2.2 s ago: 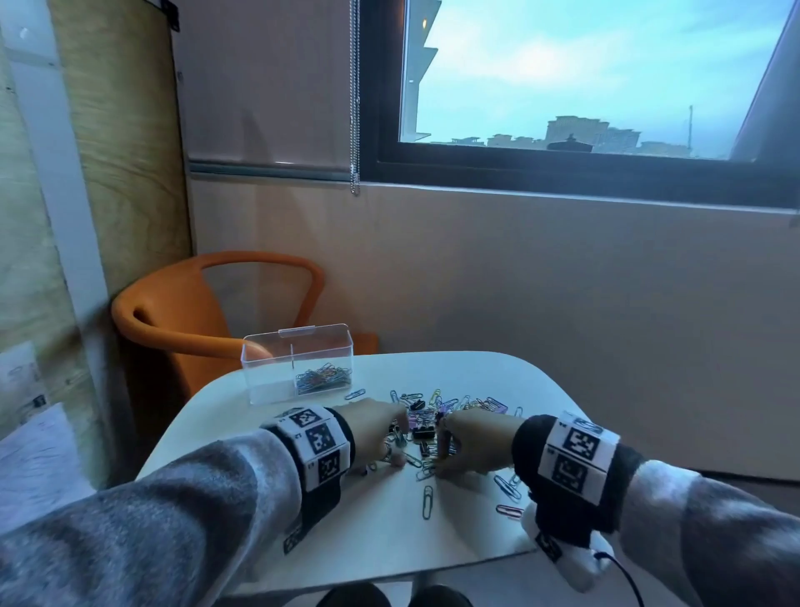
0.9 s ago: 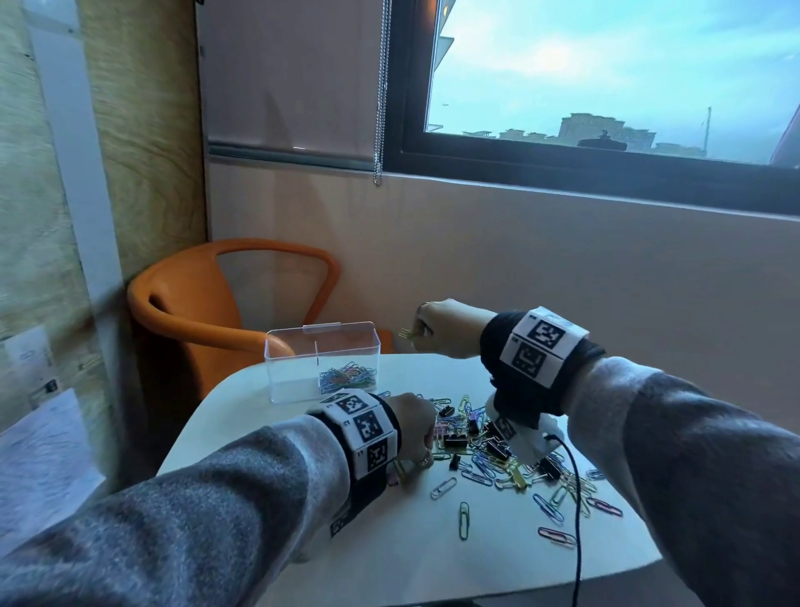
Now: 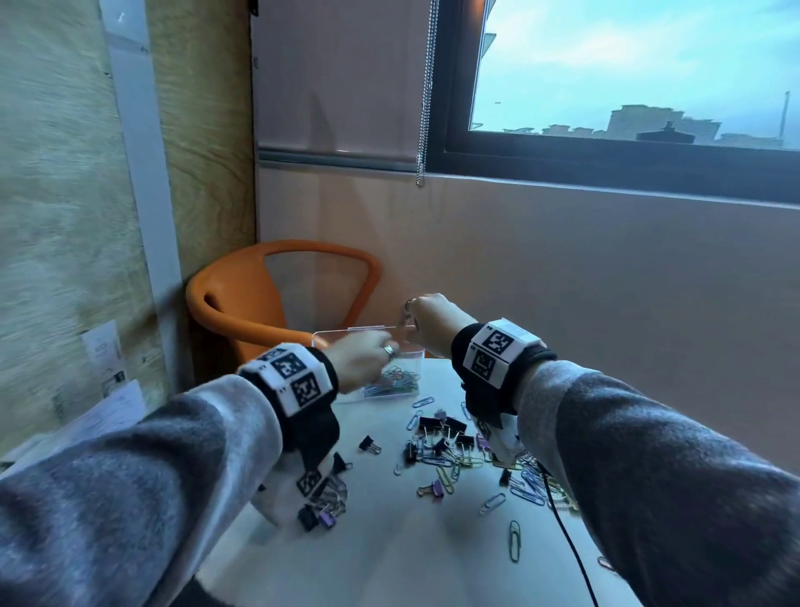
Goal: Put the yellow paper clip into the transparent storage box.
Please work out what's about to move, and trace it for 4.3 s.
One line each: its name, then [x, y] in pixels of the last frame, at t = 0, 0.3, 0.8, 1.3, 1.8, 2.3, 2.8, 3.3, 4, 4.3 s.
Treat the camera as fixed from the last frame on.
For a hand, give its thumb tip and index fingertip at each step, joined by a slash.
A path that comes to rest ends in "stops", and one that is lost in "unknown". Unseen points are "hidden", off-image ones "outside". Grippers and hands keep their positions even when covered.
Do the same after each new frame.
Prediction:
blue paper clip: [422, 402] [422, 402] [422, 402] [422, 402] [422, 402] [419, 410] [416, 418] [413, 427] hidden hidden
silver paper clip: hidden hidden hidden hidden hidden hidden [338, 460] [337, 464] [323, 474] [316, 479]
left hand: [394, 346]/[389, 365] [380, 324]/[370, 331] [397, 328]/[393, 327] [410, 344]/[410, 335] [421, 341]/[413, 337] [356, 449]/[363, 424] [336, 450]/[336, 443] [334, 469]/[348, 449] [342, 471]/[339, 460] [342, 427]/[354, 431]
right hand: [406, 328]/[400, 331] [397, 325]/[388, 315] [402, 368]/[402, 333] [408, 371]/[400, 341] [418, 367]/[419, 328] [410, 433]/[409, 407] [419, 436]/[416, 430] [422, 432]/[419, 424] [434, 351]/[452, 351] [454, 361]/[463, 354]

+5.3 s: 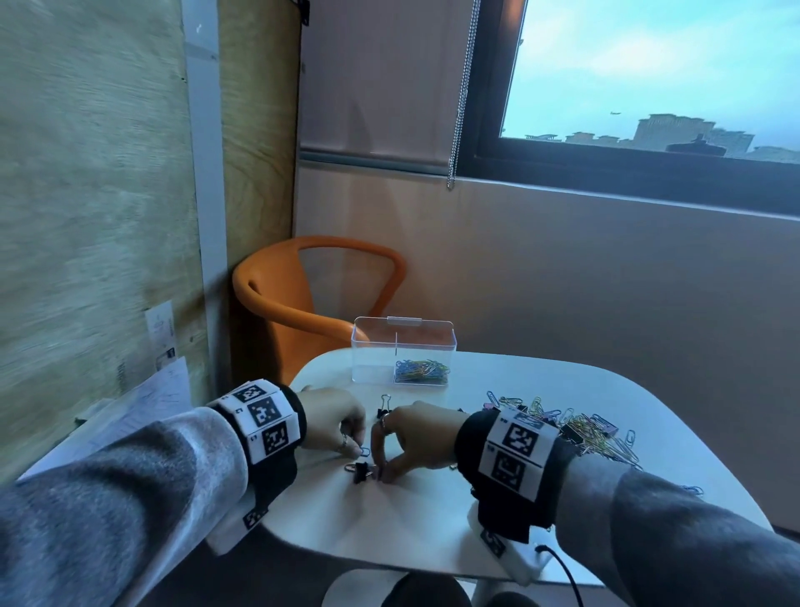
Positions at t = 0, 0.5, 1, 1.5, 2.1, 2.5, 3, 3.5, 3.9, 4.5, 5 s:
left hand: [363, 452]/[360, 450] [368, 414]/[359, 416] [351, 462]/[359, 437] [396, 393]/[405, 374] [422, 415]/[421, 438] [425, 421]/[422, 436] [431, 428]/[420, 425] [420, 411]/[399, 418] [415, 384]/[416, 382] [402, 359]/[397, 361] [399, 331]/[393, 329]
right hand: [376, 476]/[374, 459] [436, 422]/[435, 412] [464, 443]/[472, 439] [488, 392]/[490, 400] [465, 434]/[471, 431] [484, 391]/[502, 412] [469, 392]/[461, 407] [452, 423]/[453, 422] [460, 442]/[457, 430] [446, 333]/[446, 334] [423, 328]/[412, 314]

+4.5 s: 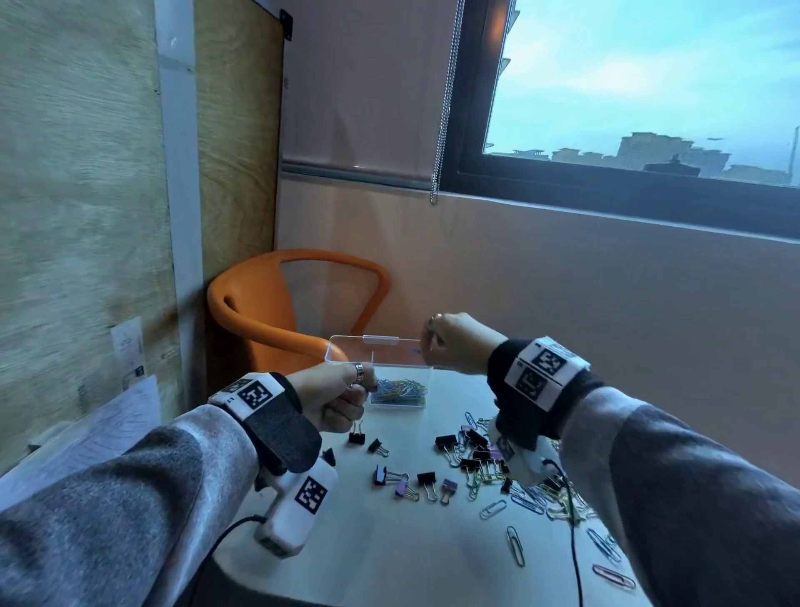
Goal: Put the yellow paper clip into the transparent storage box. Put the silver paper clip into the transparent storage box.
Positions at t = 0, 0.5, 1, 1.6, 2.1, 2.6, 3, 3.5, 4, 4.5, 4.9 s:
left hand: [375, 382]/[369, 384] [373, 352]/[365, 350] [408, 349]/[407, 351] [412, 357]/[422, 359] [432, 362]/[421, 366] [446, 446]/[448, 437] [430, 434]/[441, 414] [450, 441]/[447, 432] [444, 451]/[453, 451] [425, 439]/[443, 442] [425, 434]/[436, 425]
right hand: [422, 354]/[422, 354] [399, 348]/[389, 333] [418, 379]/[411, 338] [418, 380]/[410, 351] [422, 383]/[412, 334] [473, 448]/[470, 431] [506, 396]/[508, 388] [498, 408]/[496, 393] [465, 447]/[464, 432] [461, 454]/[455, 441] [466, 426]/[456, 428]

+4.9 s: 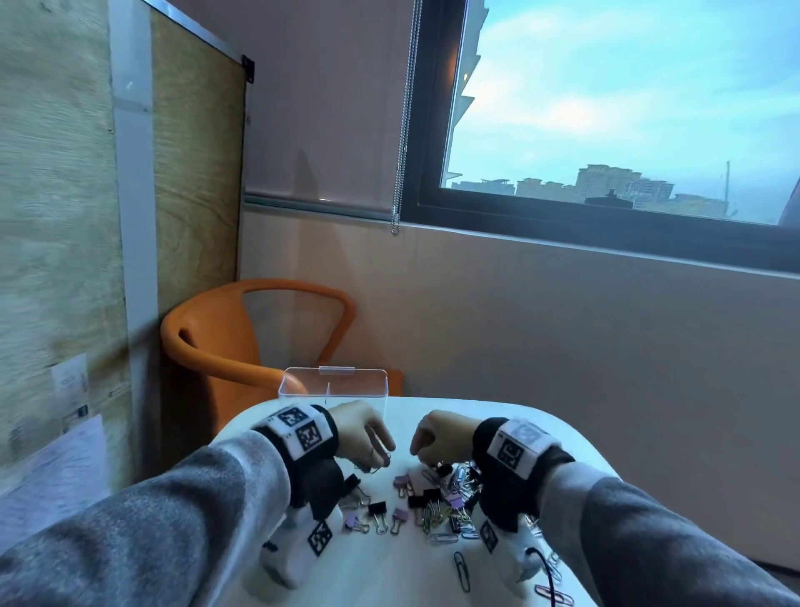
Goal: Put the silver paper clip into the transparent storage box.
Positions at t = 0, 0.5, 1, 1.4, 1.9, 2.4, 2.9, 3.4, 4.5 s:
left hand: [378, 463]/[390, 454] [385, 451]/[411, 446] [390, 476]/[402, 460] [404, 482]/[409, 481] [399, 415]/[396, 408] [438, 488]/[427, 491] [413, 490]/[415, 482] [420, 453]/[420, 453] [464, 522]/[458, 516]
right hand: [420, 452]/[411, 455] [446, 422]/[449, 424] [424, 478]/[431, 475] [445, 431]/[438, 432] [431, 435]/[447, 441] [451, 462]/[445, 481] [431, 515]/[434, 502] [489, 420]/[501, 422] [478, 517]/[482, 511]

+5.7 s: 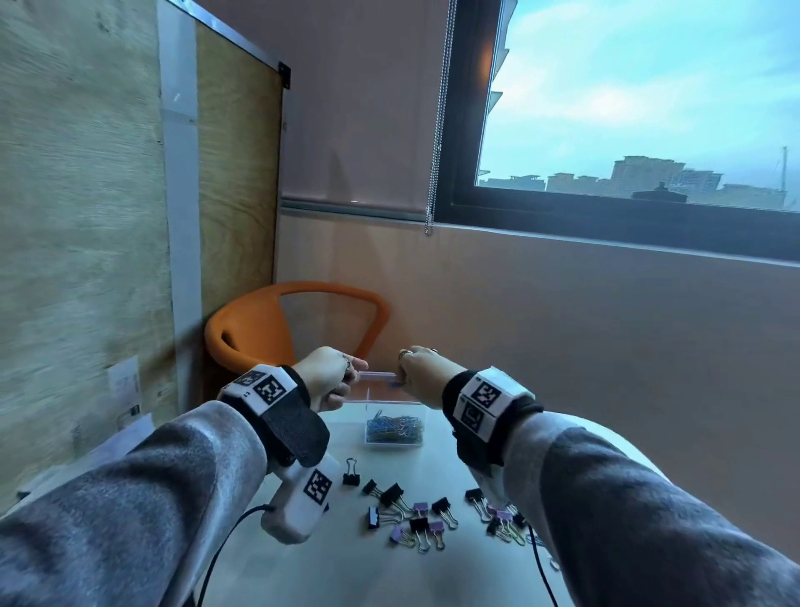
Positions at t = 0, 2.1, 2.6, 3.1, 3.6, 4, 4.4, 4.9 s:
yellow paper clip: hidden hidden hidden hidden [508, 403] [399, 378] hidden hidden
left hand: [340, 369]/[364, 369] [469, 532]/[496, 507] [537, 466]/[516, 458] [502, 473]/[512, 465] [488, 433]/[493, 427] [394, 368]/[401, 362] [395, 395]/[413, 388] [445, 454]/[451, 444]
right hand: [394, 381]/[400, 378] [584, 570]/[559, 503] [549, 494]/[554, 469] [534, 485]/[524, 478] [509, 413]/[514, 414] [415, 379]/[411, 379] [441, 384]/[436, 381] [442, 464]/[449, 462]

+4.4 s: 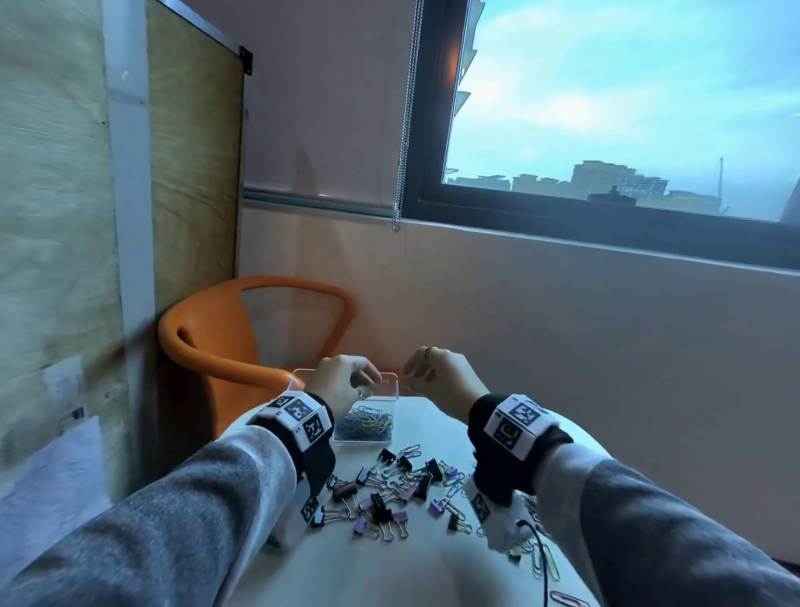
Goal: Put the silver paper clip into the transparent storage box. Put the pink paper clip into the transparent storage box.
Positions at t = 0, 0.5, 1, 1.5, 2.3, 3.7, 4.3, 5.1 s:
left hand: [361, 389]/[378, 382] [409, 446]/[415, 436] [437, 467]/[443, 455] [472, 485]/[447, 454] [442, 475]/[454, 467] [363, 401]/[365, 390] [426, 478]/[425, 461] [398, 464]/[414, 465]
right hand: [405, 377]/[401, 375] [406, 456]/[414, 453] [449, 436]/[457, 443] [500, 441]/[500, 445] [484, 461]/[506, 470] [385, 408]/[382, 364] [450, 464]/[440, 452] [469, 445]/[464, 430]

